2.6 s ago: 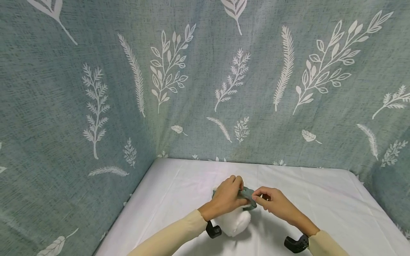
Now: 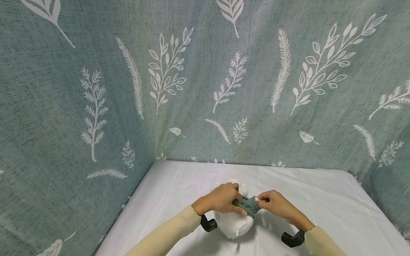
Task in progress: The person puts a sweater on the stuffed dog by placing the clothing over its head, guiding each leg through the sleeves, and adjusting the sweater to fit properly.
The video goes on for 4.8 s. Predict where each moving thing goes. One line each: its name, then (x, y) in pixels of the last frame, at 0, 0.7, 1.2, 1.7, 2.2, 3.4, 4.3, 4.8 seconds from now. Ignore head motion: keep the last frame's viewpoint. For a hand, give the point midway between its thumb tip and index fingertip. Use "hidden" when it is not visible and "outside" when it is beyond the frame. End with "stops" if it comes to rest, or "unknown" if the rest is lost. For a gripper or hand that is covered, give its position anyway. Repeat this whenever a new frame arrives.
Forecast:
left hand: (236, 209) (239, 203) (235, 203) (241, 211) (234, 205) (237, 204) (236, 200) (232, 198)

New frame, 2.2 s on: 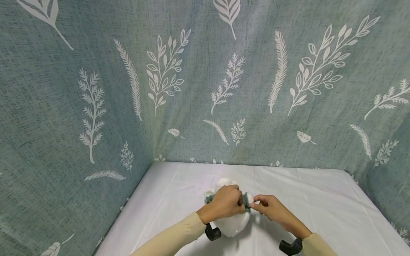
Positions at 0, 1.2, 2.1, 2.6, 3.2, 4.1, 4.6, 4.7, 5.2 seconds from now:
white stuffed dog: (233, 219) (235, 217) (237, 218) (238, 217) (237, 218) (235, 211) stops
small green sweater: (246, 201) (247, 202) (247, 203) (244, 200) (241, 200) (233, 194) stops
left hand: (233, 206) (235, 204) (234, 200) (231, 199) (238, 201) (219, 203) (213, 199) (216, 201) (220, 202)
right hand: (244, 202) (252, 203) (247, 205) (250, 206) (253, 202) (235, 196) (230, 197) (229, 198) (228, 201)

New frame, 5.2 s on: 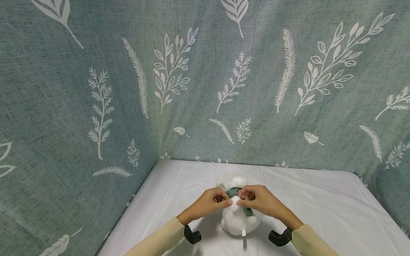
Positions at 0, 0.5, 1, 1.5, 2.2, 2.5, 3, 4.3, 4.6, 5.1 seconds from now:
left hand: (225, 201) (224, 199) (225, 196) (227, 192) (226, 200) (232, 207) (217, 190) (224, 195) (224, 197) (225, 199)

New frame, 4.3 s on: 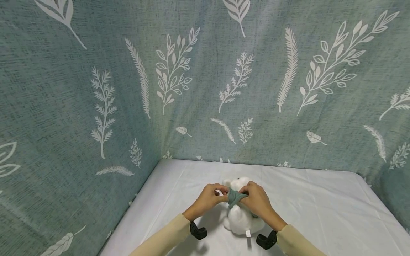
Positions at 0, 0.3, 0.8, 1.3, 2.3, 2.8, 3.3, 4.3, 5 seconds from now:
white stuffed dog: (242, 210) (243, 209) (242, 210) (242, 210) (242, 210) (242, 210) (240, 209) (239, 207) (235, 206)
left hand: (226, 194) (225, 197) (227, 198) (226, 194) (227, 196) (226, 193) (227, 191) (223, 193) (216, 193)
right hand: (232, 197) (232, 197) (232, 197) (242, 198) (237, 198) (243, 200) (234, 201) (247, 196) (241, 196)

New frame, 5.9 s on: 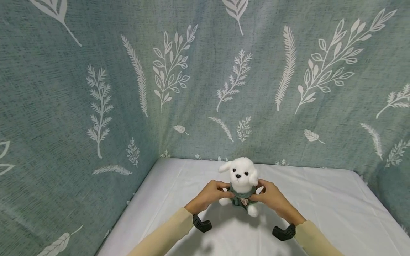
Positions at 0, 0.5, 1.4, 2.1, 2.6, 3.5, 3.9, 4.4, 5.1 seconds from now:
white stuffed dog: (242, 186) (244, 189) (241, 193) (242, 194) (243, 197) (241, 198) (241, 199) (241, 200) (237, 202)
small green sweater: (242, 197) (243, 204) (242, 209) (243, 208) (244, 208) (247, 207) (246, 205) (245, 205) (238, 204)
left hand: (230, 190) (231, 193) (228, 199) (230, 175) (245, 182) (242, 187) (239, 184) (237, 185) (233, 188)
right hand: (243, 191) (245, 191) (243, 195) (248, 196) (249, 196) (250, 196) (250, 196) (251, 192) (247, 197)

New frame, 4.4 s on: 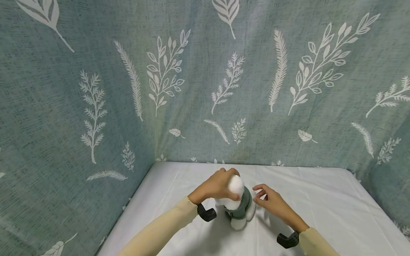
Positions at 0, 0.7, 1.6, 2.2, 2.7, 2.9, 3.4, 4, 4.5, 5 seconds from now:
right hand: (247, 193) (243, 198) (251, 205) (243, 198) (244, 198) (239, 196) (242, 197) (246, 211) (252, 218) (245, 210)

